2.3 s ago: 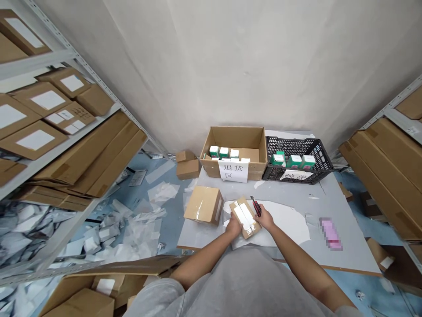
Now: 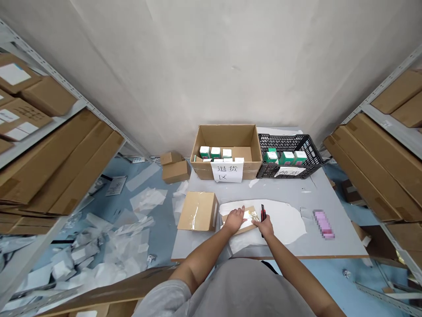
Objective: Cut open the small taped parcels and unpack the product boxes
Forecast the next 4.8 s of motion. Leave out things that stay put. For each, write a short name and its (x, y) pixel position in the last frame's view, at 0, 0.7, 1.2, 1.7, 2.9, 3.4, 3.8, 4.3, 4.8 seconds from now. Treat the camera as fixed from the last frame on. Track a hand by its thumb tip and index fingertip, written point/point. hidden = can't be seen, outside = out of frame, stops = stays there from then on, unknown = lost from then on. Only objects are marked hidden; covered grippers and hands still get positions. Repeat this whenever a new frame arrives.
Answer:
red and black utility knife: (263, 217) (263, 218) (264, 219) (263, 227) (252, 234) (268, 219) (264, 214) (265, 208) (263, 209)
left hand: (246, 220)/(244, 207) (246, 217)/(245, 209) (252, 220)/(254, 207) (251, 217)/(253, 206) (252, 213)/(252, 205) (256, 226)/(254, 207) (247, 238)/(251, 210) (253, 227)/(253, 212) (257, 228)/(255, 214)
right hand: (252, 220)/(262, 215) (252, 220)/(262, 215) (253, 221)/(262, 216) (260, 220)/(261, 225) (249, 220)/(248, 223) (261, 215)/(265, 218) (255, 217)/(263, 214) (255, 210)/(262, 209) (253, 210)/(262, 209)

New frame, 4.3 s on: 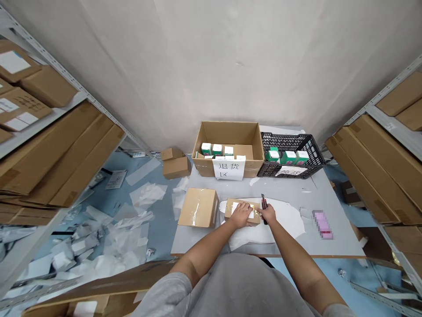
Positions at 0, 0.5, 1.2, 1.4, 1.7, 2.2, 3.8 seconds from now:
red and black utility knife: (264, 207) (263, 207) (266, 225) (267, 230) (266, 228) (267, 231) (265, 209)
left hand: (252, 225)/(253, 210) (256, 226)/(254, 212) (254, 218)/(254, 214) (254, 218)/(254, 215) (255, 218)/(254, 215) (255, 216)/(256, 215) (238, 208)/(234, 206)
right hand: (255, 208)/(262, 207) (253, 208)/(262, 208) (264, 222)/(263, 217) (265, 224)/(264, 219) (263, 223)/(263, 218) (263, 223)/(263, 220) (260, 208)/(260, 208)

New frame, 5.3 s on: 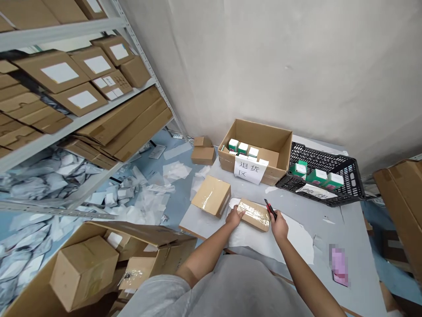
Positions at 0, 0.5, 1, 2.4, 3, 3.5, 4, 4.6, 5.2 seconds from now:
red and black utility knife: (271, 210) (250, 210) (249, 210) hidden (274, 210) (273, 209) (273, 209) (275, 219) (265, 220)
left hand: (244, 211)/(238, 206) (242, 209)/(239, 206) (241, 209)/(240, 207) (238, 211)/(235, 210) (250, 209)/(253, 198) (261, 208)/(262, 199) (260, 210)/(259, 197) (261, 209)/(265, 199) (261, 208)/(264, 199)
right hand: (273, 213)/(273, 214) (252, 212)/(250, 211) (251, 212)/(247, 206) unknown

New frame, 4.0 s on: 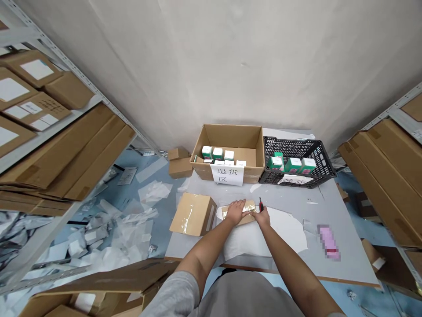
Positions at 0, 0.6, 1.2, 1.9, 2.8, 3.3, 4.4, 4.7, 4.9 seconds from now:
red and black utility knife: (261, 207) (265, 217) (256, 222) (255, 221) (255, 222) (265, 217) (263, 210) stops
left hand: (249, 212)/(246, 199) (250, 210)/(251, 200) (249, 209)/(251, 199) (251, 208)/(250, 200) (253, 207)/(251, 200) (256, 215)/(251, 200) (256, 226)/(254, 213) stops
right hand: (252, 212)/(261, 206) (261, 212)/(262, 213) (255, 214)/(253, 216) (255, 213)/(253, 213) (255, 213)/(254, 213) (263, 213)/(261, 216) (252, 208)/(260, 209) stops

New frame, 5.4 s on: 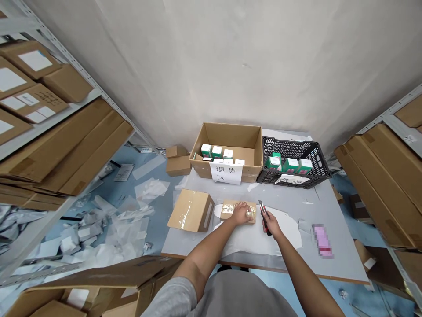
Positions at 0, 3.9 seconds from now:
left hand: (252, 220)/(250, 213) (248, 216)/(246, 205)

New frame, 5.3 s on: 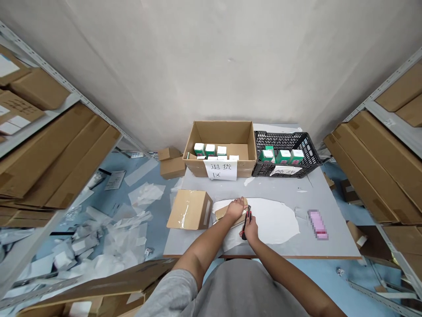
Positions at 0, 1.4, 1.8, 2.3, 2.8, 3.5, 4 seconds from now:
small taped cardboard parcel: (232, 214) (235, 226) (236, 222) (235, 211) stops
red and black utility knife: (247, 221) (253, 206) (255, 206) (257, 204) (256, 207) (259, 222) (257, 223)
left hand: (246, 206)/(244, 197) (250, 230)/(245, 206) (238, 233)/(244, 209) (249, 226)/(248, 210) (250, 227)/(249, 213) (249, 218)/(248, 214) (249, 217)/(248, 214)
right hand: (246, 214)/(245, 216) (247, 214)/(254, 209) (248, 212)/(254, 208) (248, 206)/(256, 204) (247, 208)/(254, 207) (259, 221)/(257, 222) (255, 221)/(255, 225)

